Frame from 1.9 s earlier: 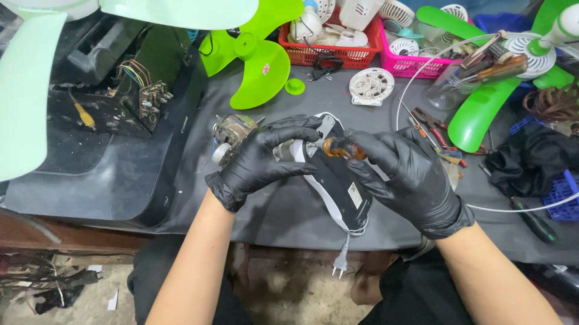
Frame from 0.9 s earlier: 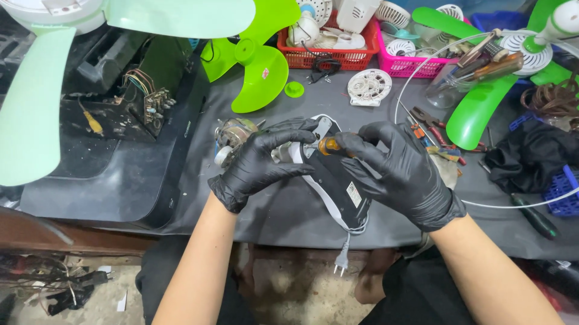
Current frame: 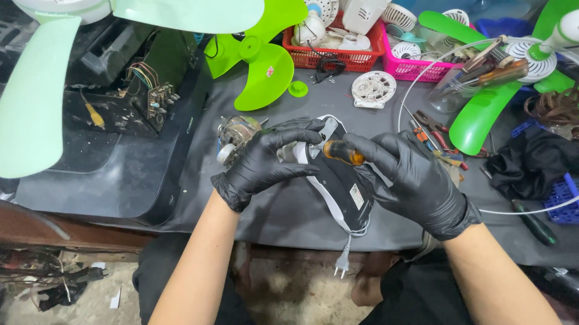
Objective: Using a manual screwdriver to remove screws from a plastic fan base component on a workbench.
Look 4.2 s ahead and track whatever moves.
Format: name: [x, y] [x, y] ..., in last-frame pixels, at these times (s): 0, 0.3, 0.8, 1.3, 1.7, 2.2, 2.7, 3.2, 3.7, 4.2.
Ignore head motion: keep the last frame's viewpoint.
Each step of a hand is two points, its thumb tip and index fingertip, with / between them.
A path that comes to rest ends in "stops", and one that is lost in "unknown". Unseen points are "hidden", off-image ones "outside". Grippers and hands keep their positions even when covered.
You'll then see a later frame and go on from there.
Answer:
right hand: [361, 161]/[351, 138] [346, 162]/[352, 141] [363, 157]/[351, 133] [358, 156]/[351, 132] [351, 160]/[349, 135] [351, 160]/[349, 144] [347, 162]/[349, 137] [356, 161]/[358, 134] [346, 164]/[346, 149] [350, 156]/[356, 136]

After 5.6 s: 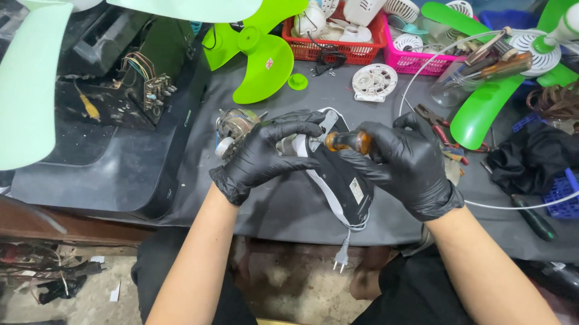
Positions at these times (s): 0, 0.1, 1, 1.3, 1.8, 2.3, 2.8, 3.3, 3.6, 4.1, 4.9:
right hand: [344, 145]/[358, 132] [344, 149]/[353, 131] [351, 152]/[342, 131] [345, 151]/[361, 133] [354, 153]/[344, 128] [354, 151]/[348, 126] [342, 148]/[353, 131] [352, 148]/[356, 129] [348, 149]/[348, 122] [350, 144]/[358, 129] [352, 151]/[357, 128]

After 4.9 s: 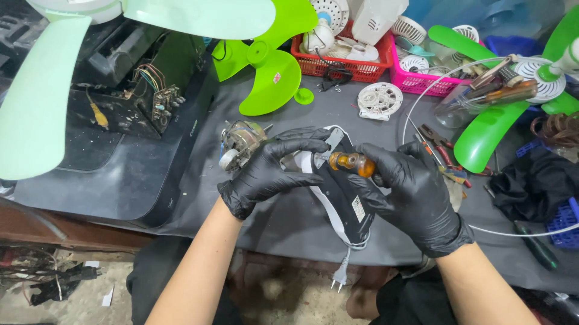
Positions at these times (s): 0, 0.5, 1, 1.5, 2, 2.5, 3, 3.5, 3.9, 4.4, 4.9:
amber-handled screwdriver: [348, 162] [347, 164] [364, 161] [356, 163] [357, 163] [354, 163] [358, 161] [354, 167] [350, 172] [351, 169] [364, 159]
right hand: [356, 171]/[363, 148] [349, 171]/[354, 150] [378, 168]/[378, 145] [375, 174]/[370, 145] [376, 172]/[372, 144] [375, 171]/[368, 144] [376, 166]/[371, 143] [365, 176]/[363, 150] [351, 184]/[362, 160] [362, 188]/[354, 155] [376, 173]/[370, 144]

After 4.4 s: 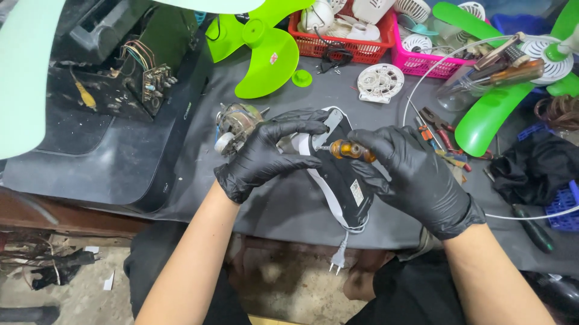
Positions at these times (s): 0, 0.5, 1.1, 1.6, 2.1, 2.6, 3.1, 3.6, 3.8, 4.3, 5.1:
amber-handled screwdriver: [348, 151] [362, 140] [379, 115] [373, 117] [374, 116] [374, 110] [373, 112] [368, 110] [369, 110] [358, 137] [341, 139]
left hand: [319, 164]/[324, 130] [321, 164]/[327, 128] [330, 162]/[328, 124] [331, 161]/[328, 124] [330, 160]/[329, 122] [331, 162]/[329, 116] [329, 162]/[328, 117] [329, 161]/[327, 116] [331, 161]/[328, 116] [328, 161]/[326, 116] [320, 161]/[325, 120]
right hand: [360, 171]/[352, 136] [374, 155]/[369, 124] [388, 114]/[394, 95] [378, 121]/[382, 99] [369, 118]/[375, 97] [376, 110]/[383, 91] [379, 111]/[383, 93] [367, 110]/[367, 92] [366, 109]/[369, 93] [356, 137]/[360, 116] [344, 152]/[340, 125]

